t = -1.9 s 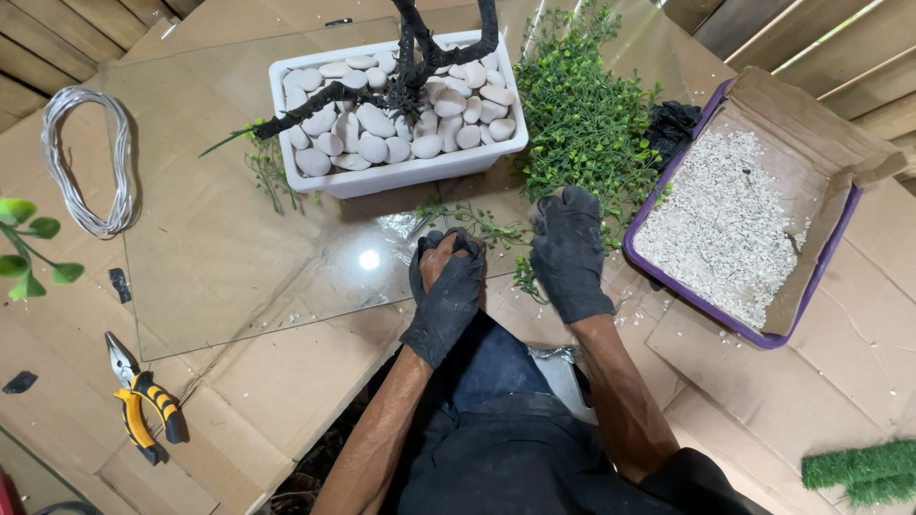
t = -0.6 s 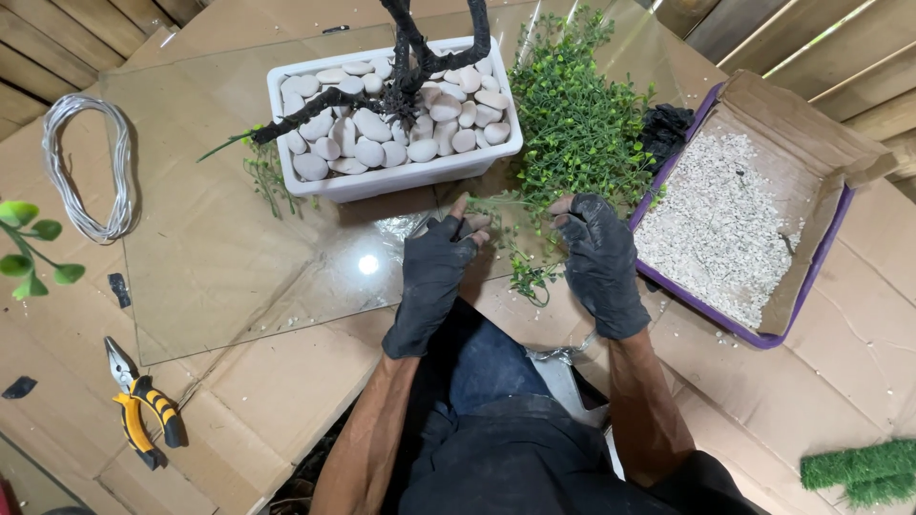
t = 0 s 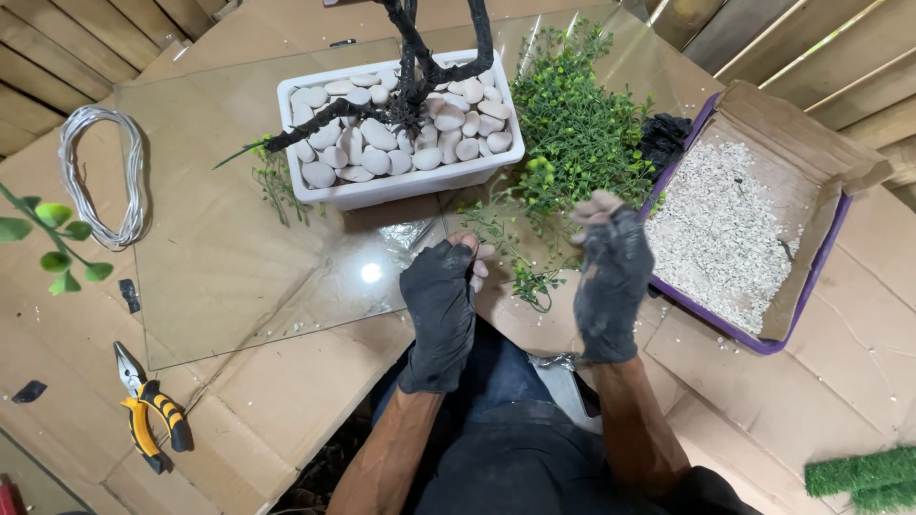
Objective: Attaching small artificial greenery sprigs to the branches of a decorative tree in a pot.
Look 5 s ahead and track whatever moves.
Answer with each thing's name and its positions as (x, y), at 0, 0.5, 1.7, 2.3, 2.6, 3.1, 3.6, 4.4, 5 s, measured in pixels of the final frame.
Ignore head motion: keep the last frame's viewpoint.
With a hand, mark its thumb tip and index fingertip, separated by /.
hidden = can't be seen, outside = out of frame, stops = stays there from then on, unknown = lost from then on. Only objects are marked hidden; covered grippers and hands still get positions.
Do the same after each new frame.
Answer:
green sprig with yellow-green buds: (541, 183) (557, 185) (403, 235) (225, 184) (232, 174) stops
thin green budded sprig: (491, 229) (491, 229) (491, 229) (491, 229) (491, 229) (491, 229) (491, 229) (534, 207) (481, 192)
left hand: (469, 237)/(470, 236) (485, 260)/(479, 241) (417, 309)/(412, 296) (244, 213)/(253, 230) (253, 208)/(256, 213) (242, 219)/(245, 228) (346, 247)/(352, 247) (396, 263)/(398, 265) (410, 280)/(415, 278)
right hand: (591, 210)/(589, 192) (526, 252)/(510, 230) (434, 309)/(436, 279) (429, 313)/(436, 291) (442, 305)/(450, 290) (533, 250)/(549, 239) (529, 259)/(538, 247) (550, 237)/(562, 226) (544, 217)/(538, 226)

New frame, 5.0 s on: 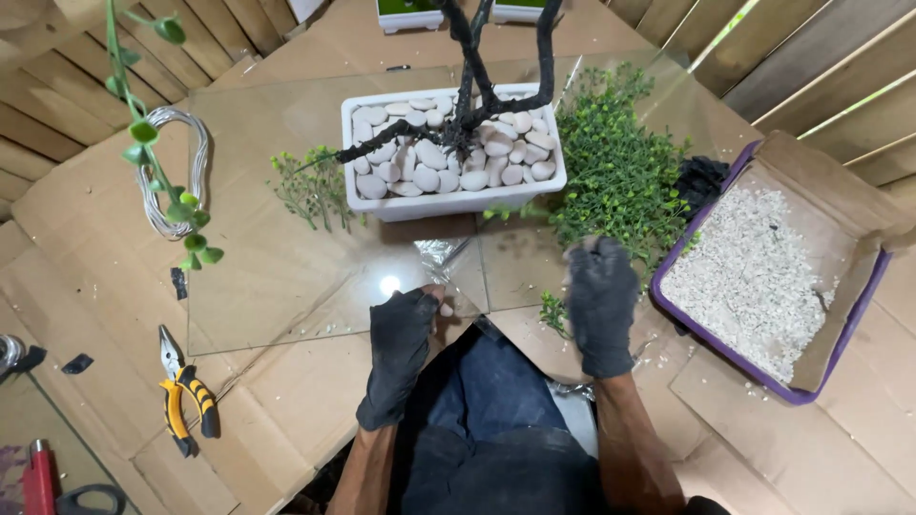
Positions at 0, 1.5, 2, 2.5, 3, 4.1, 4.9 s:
thin green budded sprig: (521, 216) (389, 244) (246, 198) (256, 187) stops
branching green budded sprig: hidden hidden hidden hidden hidden (631, 154) (577, 204)
slender green budded sprig: hidden hidden hidden hidden hidden (666, 137) (609, 160)
left hand: (443, 295)/(448, 294) (394, 282)/(396, 287) (259, 238)/(263, 246) (240, 243)/(240, 252) (279, 241)/(256, 242) (486, 289)/(473, 277) (552, 304)/(549, 287)
right hand: (579, 244)/(572, 252) (437, 318)/(447, 310) (462, 329)/(471, 324) (496, 332)/(507, 320) (604, 274)/(613, 269) (624, 215)/(639, 221) (583, 236)/(586, 232)

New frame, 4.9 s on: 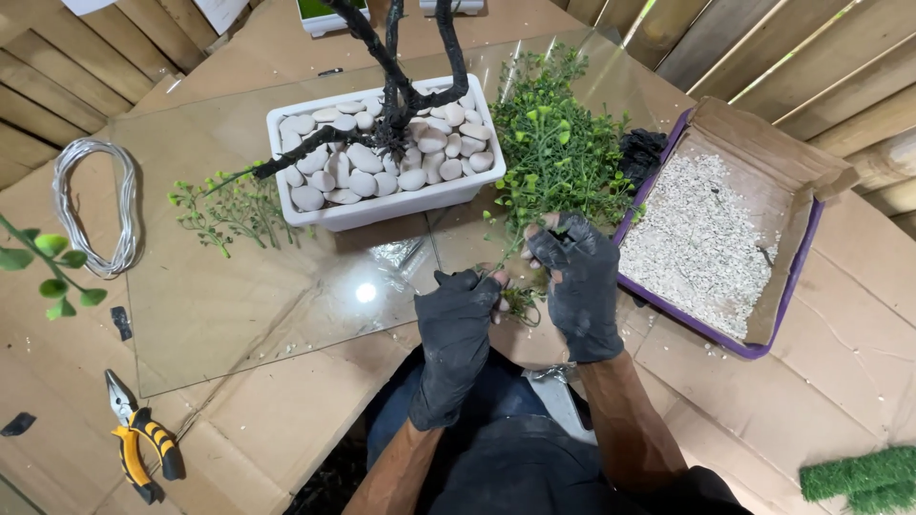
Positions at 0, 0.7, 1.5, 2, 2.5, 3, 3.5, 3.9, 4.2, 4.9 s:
branching green budded sprig: (527, 193) (425, 236) (386, 239) (224, 309) (193, 321) (214, 305) (277, 283) (527, 167) (450, 223) (468, 193)
slender green budded sprig: (548, 147) (776, 336) (478, 189) (337, 275) (273, 206) (275, 204) (270, 213) hidden hidden hidden
left hand: (512, 296)/(508, 279) (455, 305)/(453, 289) (382, 311)/(403, 295) (299, 337)/(306, 330) (279, 346)/(284, 343) (293, 331)/(299, 324) (352, 321)/(347, 298) (391, 314)/(405, 305) (400, 313)/(408, 294) (422, 312)/(421, 296)
right hand: (535, 225)/(539, 220) (598, 303)/(628, 288) (523, 245)/(537, 250) (398, 310)/(398, 309) (311, 258)/(305, 266) (338, 257)/(322, 265) (358, 331)/(358, 322) (531, 294)/(534, 301) (474, 256)/(468, 249) (492, 252)/(506, 256)

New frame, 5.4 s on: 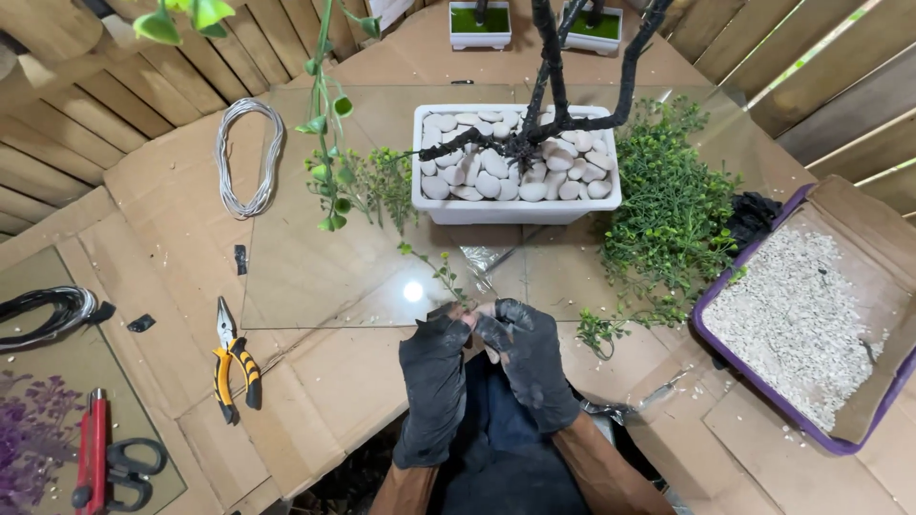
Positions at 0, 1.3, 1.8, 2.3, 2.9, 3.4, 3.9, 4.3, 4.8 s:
branching green budded sprig: (432, 269) (354, 178) (348, 180) hidden hidden hidden hidden hidden hidden
green sprig with round buds: hidden hidden hidden hidden (707, 216) (734, 189) (611, 241) (572, 262) (575, 315)
left hand: (468, 320)/(461, 306) (357, 222)/(366, 230) (412, 269)/(443, 289) (442, 300)/(441, 294) (439, 301)/(444, 291) (437, 298)/(441, 290) (580, 313)/(567, 298) (546, 326)/(534, 310) (534, 333)/(533, 322)
right hand: (476, 317)/(471, 318) (542, 327)/(551, 324) (678, 271)/(688, 263) (688, 224)/(697, 220) (717, 264)/(725, 246) (726, 231)/(724, 236) (601, 304)/(597, 286) (606, 300)/(615, 289) (686, 217)/(694, 218)

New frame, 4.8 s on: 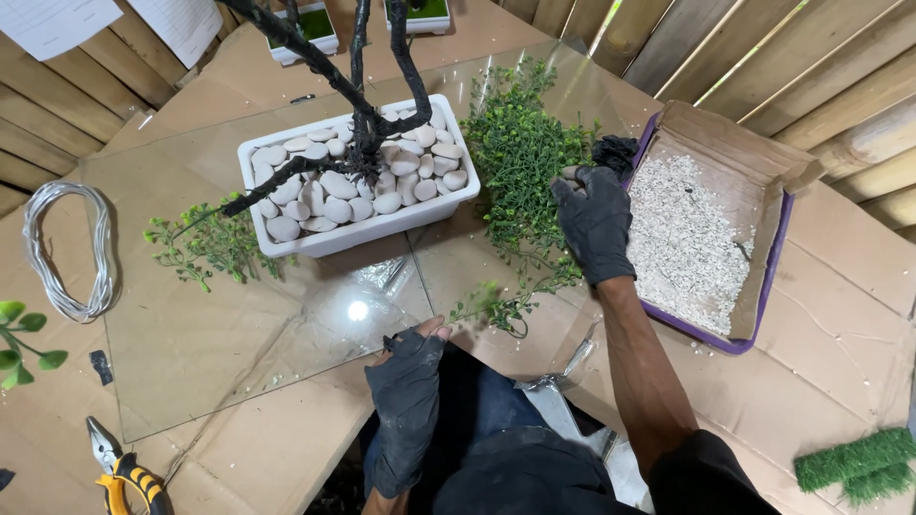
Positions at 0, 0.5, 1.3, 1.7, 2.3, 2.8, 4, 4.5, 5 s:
green sprig with round buds: (477, 305) (458, 272) (423, 282) (372, 282) (383, 274) (444, 206) (204, 249) hidden hidden
green sprig with yellow-green buds: hidden (558, 139) (542, 133) (525, 147) (499, 170) (538, 205) (413, 262) (275, 335) (182, 238)
left hand: (443, 336)/(438, 325) (418, 327)/(419, 320) (442, 339)/(441, 336) (422, 331)/(428, 341) (423, 323)/(425, 340) (459, 260)/(464, 263) (256, 304)/(258, 316) (340, 353)/(338, 350) (188, 285)/(199, 300)
right hand: (552, 176)/(562, 174) (559, 156)/(555, 168) (583, 179)/(574, 184) (557, 243)/(545, 258) (533, 292)/(521, 267) (546, 286)/(541, 269) (443, 330)/(451, 347) (375, 358)/(349, 359) (410, 361)/(415, 355)

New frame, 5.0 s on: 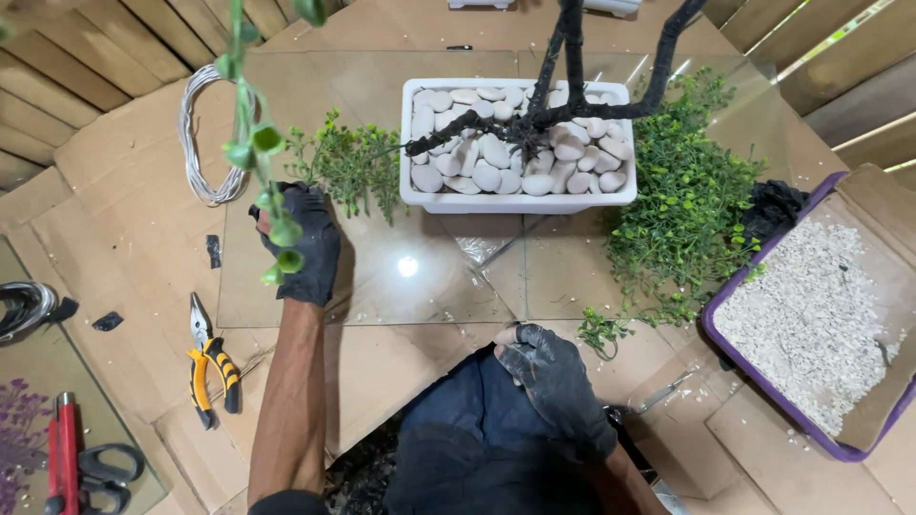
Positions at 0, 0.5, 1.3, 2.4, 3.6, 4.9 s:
small curled greenery clump: (603, 330) (599, 327) (616, 297) (598, 271) stops
green sprig with round buds: hidden hidden hidden (715, 200) (554, 266) (501, 243)
left hand: (306, 201)/(310, 218) (434, 256)/(424, 255) (485, 279)/(478, 263) (483, 282)/(475, 266) (550, 329)/(543, 314) (550, 310)/(547, 289)
right hand: (498, 347)/(501, 342) (580, 332)/(605, 316) (618, 319)/(640, 311) (708, 235)/(721, 235) (625, 299)/(647, 290) (674, 308)/(704, 298)

